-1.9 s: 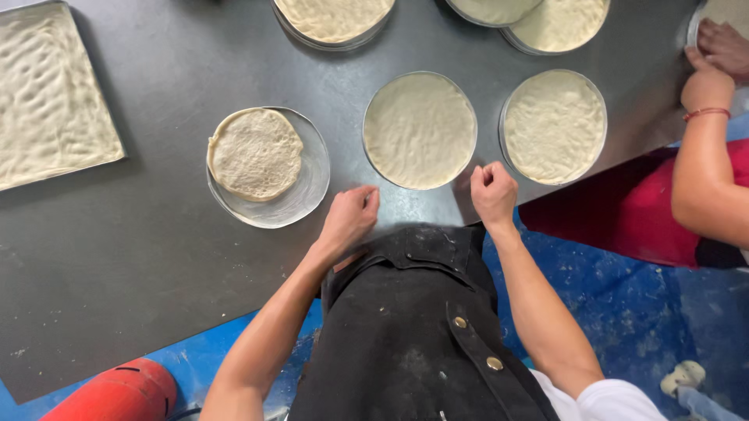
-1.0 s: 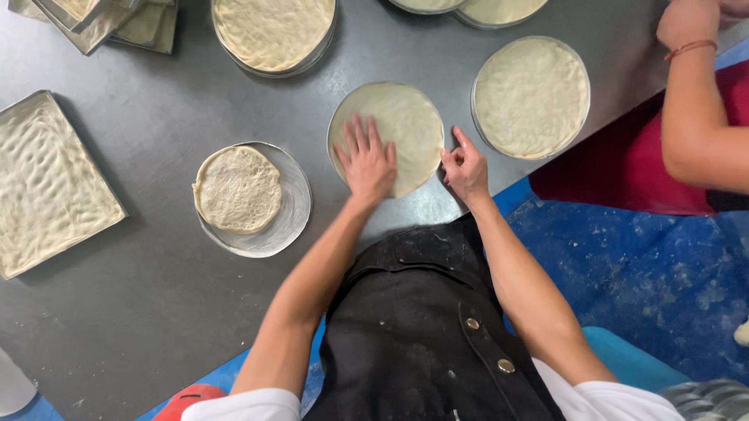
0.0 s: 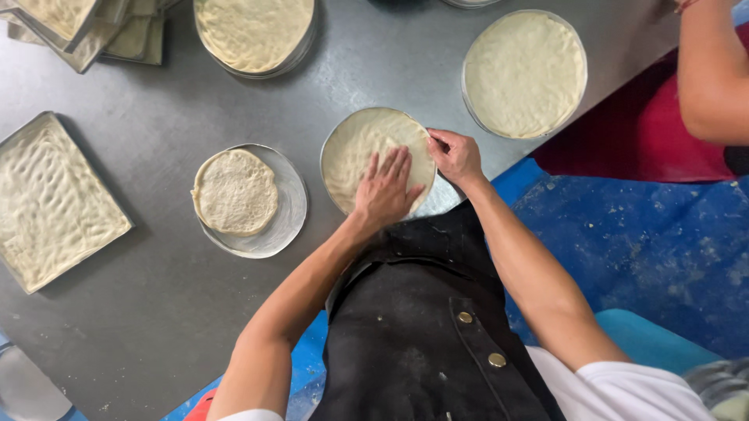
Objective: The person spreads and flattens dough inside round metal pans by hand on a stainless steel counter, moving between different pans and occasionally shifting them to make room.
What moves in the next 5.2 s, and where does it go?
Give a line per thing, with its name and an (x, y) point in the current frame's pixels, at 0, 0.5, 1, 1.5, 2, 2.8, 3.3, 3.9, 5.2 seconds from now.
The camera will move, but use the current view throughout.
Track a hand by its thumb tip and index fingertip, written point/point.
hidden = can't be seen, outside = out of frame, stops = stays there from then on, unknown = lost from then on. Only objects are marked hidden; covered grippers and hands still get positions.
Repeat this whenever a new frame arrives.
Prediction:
round metal pan with flattened dough: (378, 164) (375, 165) (378, 167) (373, 161) (377, 161) (376, 162) (375, 164) (376, 162) (477, 78)
round metal pan: (252, 201) (252, 201) (252, 201) (252, 201) (252, 201) (252, 201) (252, 201) (252, 201) (303, 164)
round piece of dough: (235, 192) (235, 192) (235, 192) (235, 192) (235, 192) (235, 192) (235, 192) (235, 192) (283, 162)
left hand: (421, 187)/(407, 151) (391, 161)/(378, 125) (408, 166)/(395, 128) (423, 171)/(411, 138) (418, 163)/(401, 128) (417, 155)/(398, 121) (424, 154)/(408, 122) (407, 138)/(392, 108) (316, 228)/(321, 218)
right hand: (428, 142)/(430, 132) (426, 141)/(428, 132) (426, 139)/(427, 130) (426, 134)/(426, 125) (430, 135)/(431, 126) (429, 136)/(430, 127) (427, 136)/(428, 128) (429, 133)/(430, 127) (361, 125)/(367, 121)

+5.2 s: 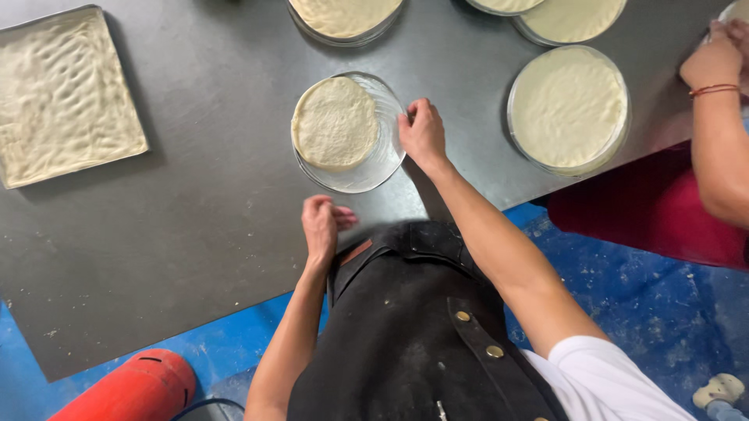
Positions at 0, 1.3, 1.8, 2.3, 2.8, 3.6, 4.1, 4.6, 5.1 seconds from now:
round metal pan: (349, 132) (402, 147) (403, 162) (411, 157) (416, 154) (415, 153) (417, 160) (417, 156) (420, 142)
round piece of dough: (335, 123) (380, 133) (389, 149) (381, 159) (416, 180) (411, 155) (407, 158) (408, 153) (413, 140)
left hand: (332, 200)/(336, 193) (295, 170)/(300, 162) (370, 202)/(350, 166) (375, 184)/(349, 139) (402, 174)/(397, 142) (363, 150)/(367, 131) (366, 152)/(370, 130) (366, 151)/(370, 129) (367, 147)/(371, 124)
right hand: (409, 115)/(415, 114) (460, 124)/(446, 125) (413, 120)/(426, 107) (394, 147)/(406, 134) (452, 174)/(460, 150) (372, 171)/(377, 140) (398, 165)/(411, 132) (378, 149)/(385, 117) (377, 144)/(383, 120)

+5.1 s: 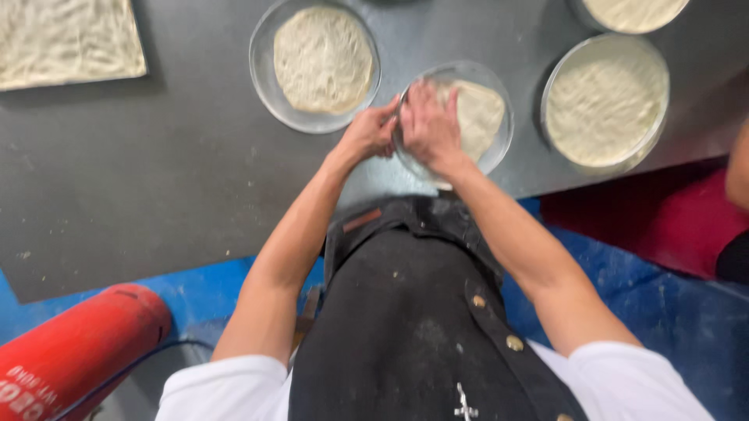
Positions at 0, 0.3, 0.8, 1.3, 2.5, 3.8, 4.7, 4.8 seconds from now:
round metal pan: (453, 124) (461, 115) (449, 142) (451, 154) (453, 129) (454, 111) (454, 136) (451, 134)
round piece of dough: (456, 123) (460, 116) (441, 140) (445, 149) (447, 126) (447, 116) (447, 139) (444, 138)
left hand: (396, 119)/(404, 93) (401, 122)/(403, 99) (399, 127)/(409, 104) (398, 130)/(409, 108) (397, 125)/(407, 100) (401, 119)/(398, 90) (397, 120)/(406, 102) (396, 120)/(406, 102)
right hand: (406, 117)/(416, 91) (410, 118)/(431, 82) (430, 128)/(451, 93) (411, 146)/(425, 111) (417, 114)/(429, 85) (414, 124)/(432, 88) (393, 152)/(403, 115) (399, 148)/(407, 117)

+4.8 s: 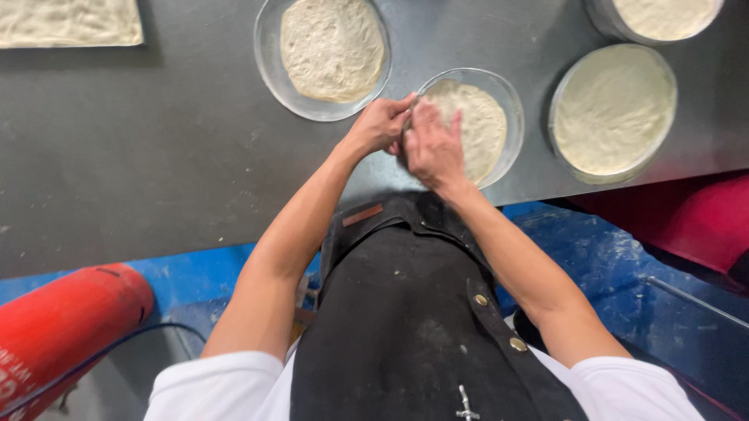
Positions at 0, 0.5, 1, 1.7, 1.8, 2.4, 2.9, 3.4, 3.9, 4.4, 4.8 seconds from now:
right hand: (409, 140)/(419, 109) (420, 127)/(438, 92) (435, 130)/(459, 97) (418, 127)/(434, 96) (421, 126)/(433, 100) (429, 109)/(440, 90) (460, 143)/(492, 114) (450, 119)/(469, 94) (433, 111)/(451, 87) (413, 144)/(425, 110) (482, 149)/(504, 130)

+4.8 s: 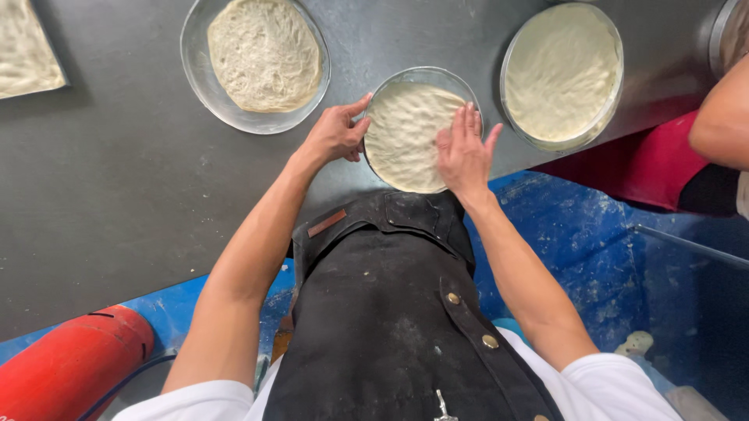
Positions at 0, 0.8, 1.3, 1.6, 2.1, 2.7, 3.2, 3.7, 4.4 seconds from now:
round metal pan: (423, 130) (421, 136) (423, 132) (421, 125) (427, 117) (431, 105) (421, 125) (419, 128) (419, 119)
round piece of dough: (419, 137) (421, 140) (423, 136) (421, 127) (426, 118) (430, 107) (421, 127) (420, 130) (420, 120)
right hand: (442, 135)/(463, 112) (400, 115)/(420, 78) (394, 111)/(410, 75) (386, 112)/(396, 84) (371, 129)/(376, 99) (395, 73)/(404, 53) (426, 116)/(452, 84) (418, 105)/(435, 80) (396, 96)/(407, 73)

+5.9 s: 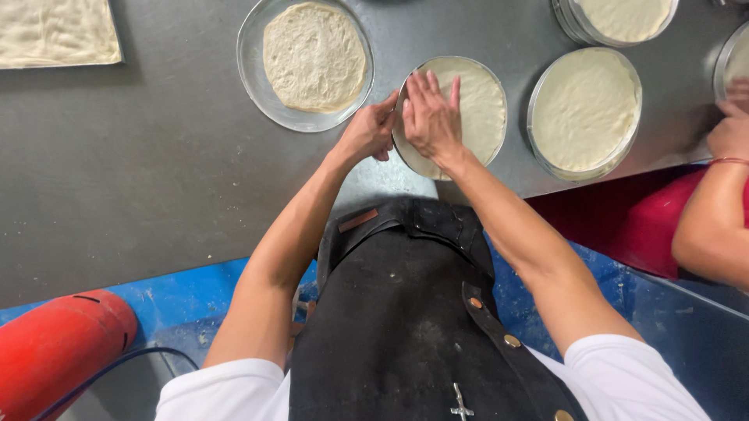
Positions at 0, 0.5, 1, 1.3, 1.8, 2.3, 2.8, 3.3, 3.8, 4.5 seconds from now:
round metal pan: (449, 118) (460, 133) (465, 140) (466, 142) (464, 140) (482, 149) (614, 118) (603, 110) stops
round piece of dough: (449, 119) (460, 133) (465, 140) (466, 142) (464, 140) (482, 149) (616, 118) (603, 110) stops
round metal pan with rough dough: (305, 63) (305, 63) (305, 63) (305, 63) (305, 63) (303, 63) (438, 118) (421, 150) (452, 144) (458, 139)
left hand: (395, 116)/(402, 92) (405, 120)/(406, 103) (451, 188)/(463, 149) (469, 172)/(473, 129) (463, 143)/(456, 102) (248, 31)/(235, 17) (385, 107)/(390, 73) (390, 112)/(387, 99) (410, 116)/(412, 101) (412, 120)/(413, 108)
right hand: (407, 106)/(411, 80) (408, 119)/(419, 85) (508, 159)/(519, 146) (508, 159)/(517, 147) (503, 160)/(510, 152) (530, 161)/(539, 150) (650, 144)/(659, 142) (412, 176)/(404, 153) (404, 179)/(412, 145) (418, 124)/(426, 98)

